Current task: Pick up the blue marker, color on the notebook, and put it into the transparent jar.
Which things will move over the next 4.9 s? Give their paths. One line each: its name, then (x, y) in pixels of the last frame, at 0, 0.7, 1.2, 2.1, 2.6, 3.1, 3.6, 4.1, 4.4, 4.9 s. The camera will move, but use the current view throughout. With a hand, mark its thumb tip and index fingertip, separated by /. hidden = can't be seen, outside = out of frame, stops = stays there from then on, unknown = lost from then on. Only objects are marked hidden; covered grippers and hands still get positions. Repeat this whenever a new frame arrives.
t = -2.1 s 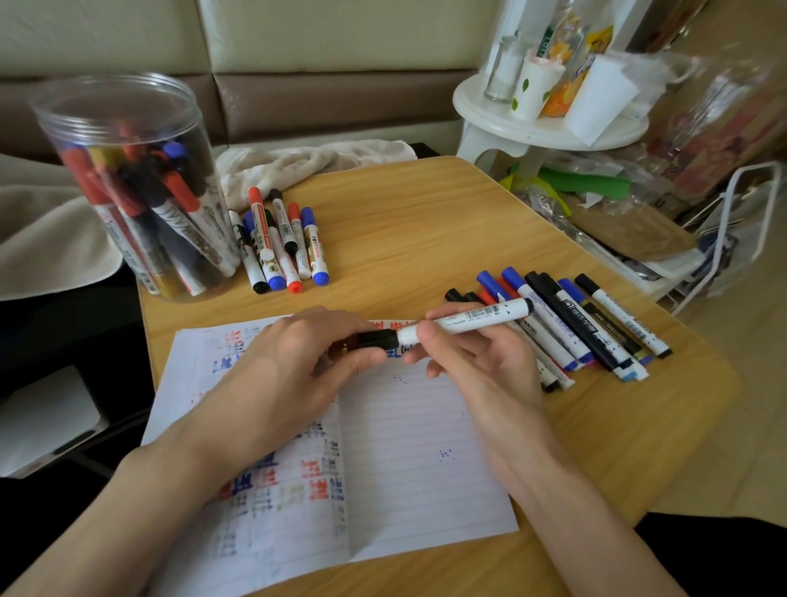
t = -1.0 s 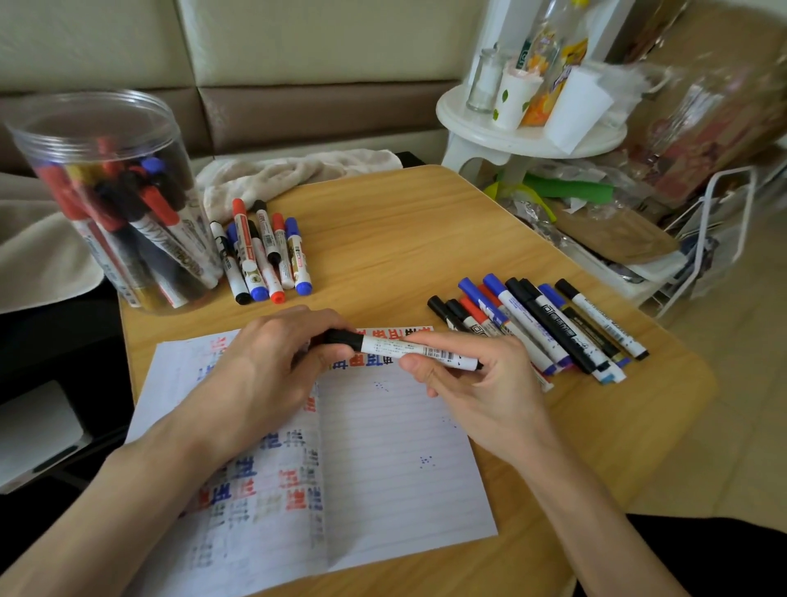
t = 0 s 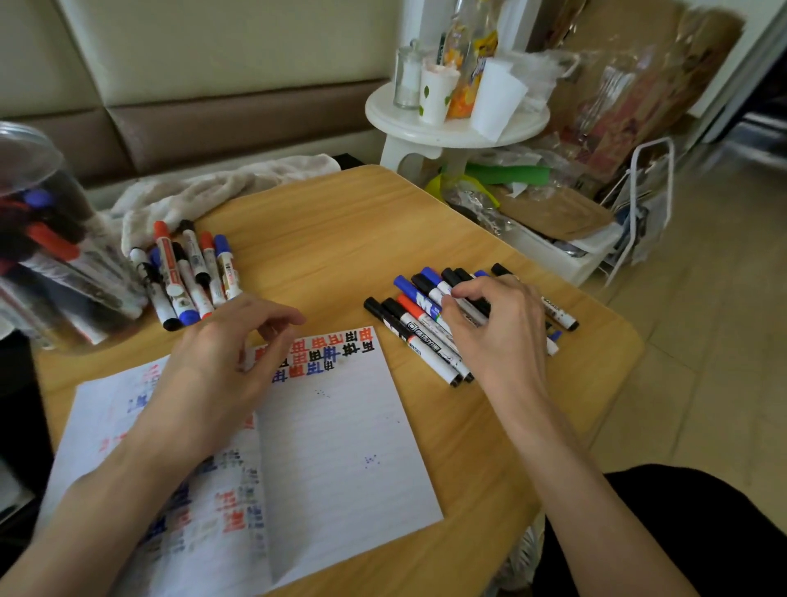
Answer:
blue marker with gold label: (228, 267) (228, 267) (265, 293) (345, 327) (354, 330) (356, 333) (360, 322) (354, 316) (365, 325) (363, 325)
blue marker cap: (221, 245) (221, 245) (243, 269) (296, 345) (303, 348) (307, 352) (311, 346) (306, 343) (318, 347) (317, 351)
left hand: (291, 338)/(305, 325) (238, 352)/(251, 335) (217, 346)/(235, 331) (298, 360)/(297, 336) (310, 353)/(316, 339) (300, 353)/(307, 359) (305, 345)/(289, 386) (311, 352)/(309, 375) (314, 350)/(303, 383) (306, 350)/(282, 396)
right hand: (450, 296)/(457, 289) (245, 300)/(247, 276) (249, 313)/(274, 303) (336, 323)/(338, 331) (332, 329)/(335, 338) (334, 322)/(335, 343) (340, 323)/(335, 325) (336, 328)/(331, 316) (342, 322)/(339, 337) (337, 331)/(331, 331)

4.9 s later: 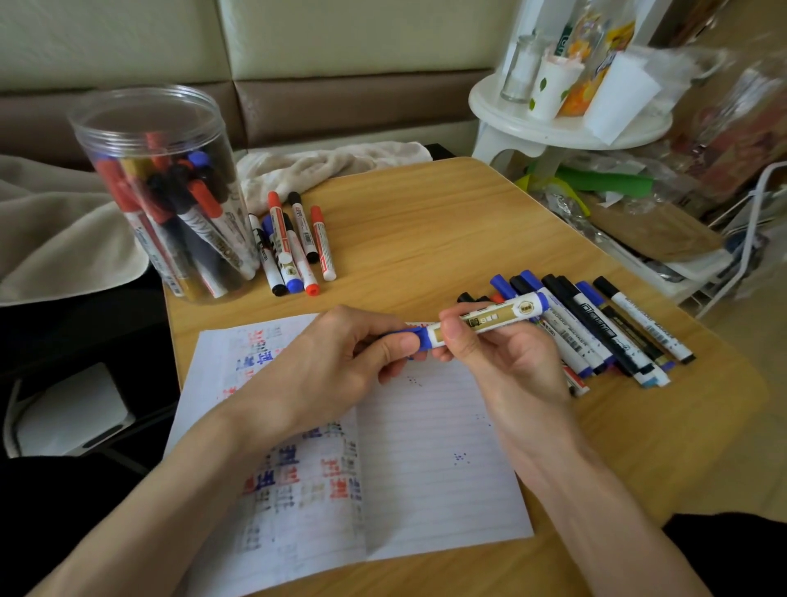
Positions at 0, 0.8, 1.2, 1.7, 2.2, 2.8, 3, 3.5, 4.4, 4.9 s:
blue marker with gold label: (475, 321) (592, 291) (508, 315) (496, 320) stops
blue marker cap: (416, 338) (349, 314) (377, 352) (376, 357) stops
left hand: (416, 337)/(394, 378) (364, 313)/(362, 337) (393, 349)/(392, 348) (392, 351)/(388, 354) (393, 358)/(391, 355) stops
right hand: (453, 323)/(442, 322) (557, 283)/(542, 291) (474, 313)/(475, 317) (462, 319)/(464, 335) (459, 322)/(464, 334) (456, 324)/(462, 340) (465, 323)/(469, 338) (467, 325)/(473, 342) (457, 327)/(461, 332) (461, 324)/(464, 330)

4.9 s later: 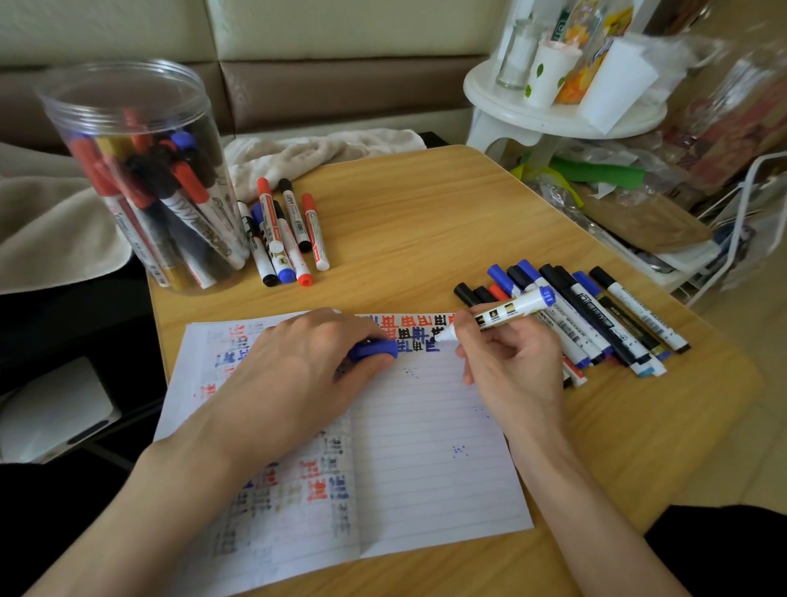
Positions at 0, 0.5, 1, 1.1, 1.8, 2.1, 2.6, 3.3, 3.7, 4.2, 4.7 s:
blue marker with gold label: (496, 315) (500, 315) (510, 313) (505, 312) (428, 327) (428, 330) (423, 337) (530, 313) (538, 312) (336, 253) outside
blue marker cap: (373, 351) (373, 351) (374, 341) (375, 337) (370, 326) (369, 329) (366, 331) (493, 281) (505, 280) (296, 219) outside
left hand: (390, 349)/(391, 341) (390, 348)/(393, 340) (388, 349)/(390, 331) (386, 352)/(388, 319) (384, 338)/(384, 319) (378, 335)/(388, 319) (373, 342)/(388, 327) (386, 328)/(397, 285) (386, 323)/(401, 294) (338, 256)/(347, 266) outside
right hand: (459, 314)/(461, 320) (465, 313)/(468, 328) (470, 316)/(469, 323) (466, 314)/(467, 308) (451, 336)/(447, 316) (445, 343)/(444, 317) (440, 347)/(437, 322) (522, 323)/(539, 317) (533, 324)/(550, 315) (352, 282)/(357, 266) (276, 278)/(278, 253)

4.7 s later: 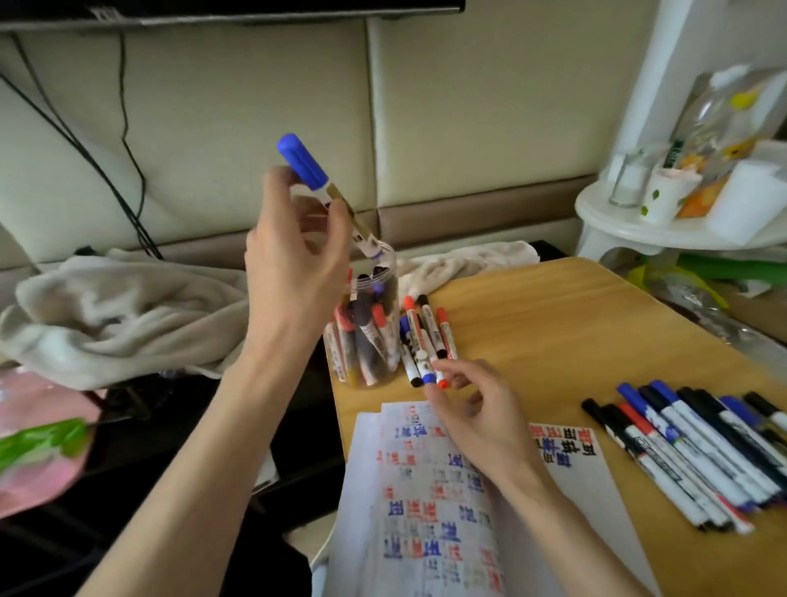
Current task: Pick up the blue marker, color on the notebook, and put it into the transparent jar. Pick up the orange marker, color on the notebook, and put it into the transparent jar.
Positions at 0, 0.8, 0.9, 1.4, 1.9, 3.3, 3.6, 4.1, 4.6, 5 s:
blue marker with gold label: (330, 195) (341, 243) (337, 244) (328, 253) (336, 264) hidden hidden hidden hidden hidden
orange marker: (448, 335) (448, 335) (448, 335) (448, 335) (448, 335) (458, 338) (477, 340) (509, 346) (518, 347) (528, 386)
transparent jar of markers: (363, 318) (363, 318) (363, 318) (363, 318) (363, 318) (372, 313) (396, 312) (422, 313) stops
blue marker cap: (301, 161) (337, 212) (333, 212) (324, 232) (336, 243) hidden hidden hidden hidden hidden
orange marker cap: (443, 316) (443, 316) (443, 316) (443, 316) (443, 316) (446, 316) (469, 318) (496, 323) (505, 320) (487, 377)
left hand: (339, 203)/(317, 186) (338, 235)/(330, 191) (337, 237)/(331, 188) (327, 243)/(317, 212) (347, 250)/(339, 229) (414, 292)/(346, 238) (435, 290)/(372, 237) (447, 270)/(372, 211) (512, 485)/(511, 467) (504, 456)/(487, 398)
right hand: (430, 387)/(431, 366) (421, 369)/(423, 349) (420, 369)/(422, 348) (425, 373)/(425, 353) (429, 370)/(430, 351) (457, 360)/(467, 356) (473, 365)/(481, 367) (512, 361)/(520, 367) (525, 371)/(524, 374) (564, 405)/(566, 398)

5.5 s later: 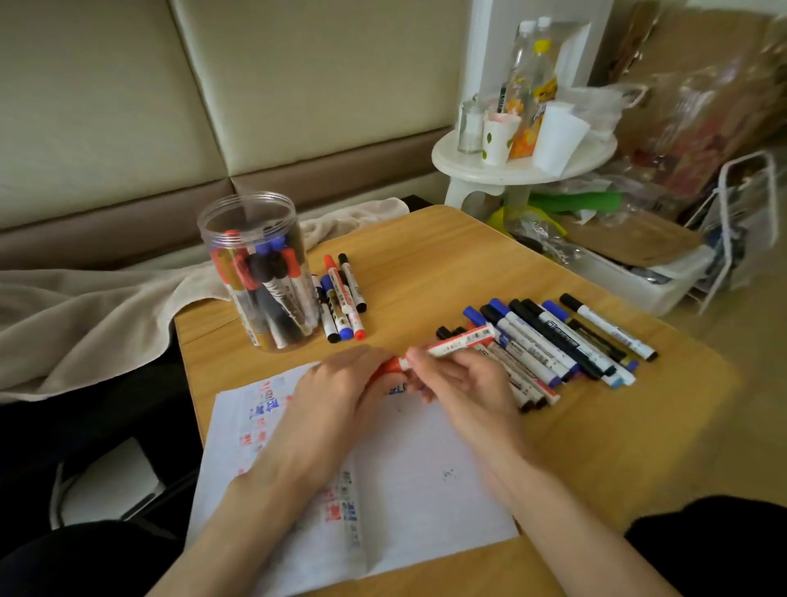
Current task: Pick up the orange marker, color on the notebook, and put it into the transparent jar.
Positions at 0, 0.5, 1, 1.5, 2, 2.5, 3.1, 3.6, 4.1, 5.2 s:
orange marker: (440, 348) (447, 350) (448, 351) (473, 336) (490, 344) (477, 351) stops
orange marker cap: (389, 367) (394, 372) (397, 380) (382, 368) (377, 396) (370, 397) stops
left hand: (398, 374)/(401, 378) (400, 371)/(400, 396) (400, 377)/(403, 410) (386, 366)/(389, 384) (398, 404)/(399, 385) (389, 399)/(391, 387) stops
right hand: (415, 353)/(409, 366) (420, 361)/(412, 361) (425, 366)/(414, 365) (458, 332)/(449, 338) (464, 348)/(460, 346) (452, 354)/(452, 350) (453, 359)/(453, 355) stops

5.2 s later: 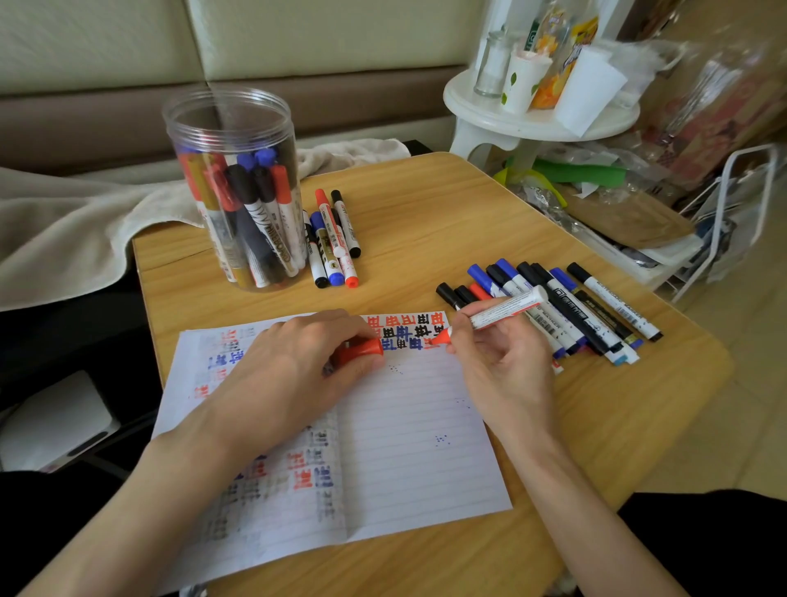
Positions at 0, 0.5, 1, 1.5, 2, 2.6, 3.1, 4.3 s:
orange marker: (489, 316) (495, 318) (501, 313) (453, 324) (436, 328) (420, 318) (411, 317) (189, 45)
orange marker cap: (360, 350) (361, 349) (366, 342) (383, 341) (373, 334) (359, 322) (348, 318) outside
left hand: (383, 350)/(382, 343) (383, 354)/(385, 343) (379, 356)/(372, 335) (393, 356)/(391, 339) (387, 343)/(393, 330) (370, 323)/(382, 315) (360, 322)/(375, 307) (172, 2)/outside
right hand: (455, 320)/(458, 316) (457, 322)/(463, 314) (467, 319)/(469, 306) (433, 325)/(437, 315) (416, 340)/(418, 320) (439, 324)/(437, 310) (429, 323)/(428, 308) (300, 312)/(301, 264)

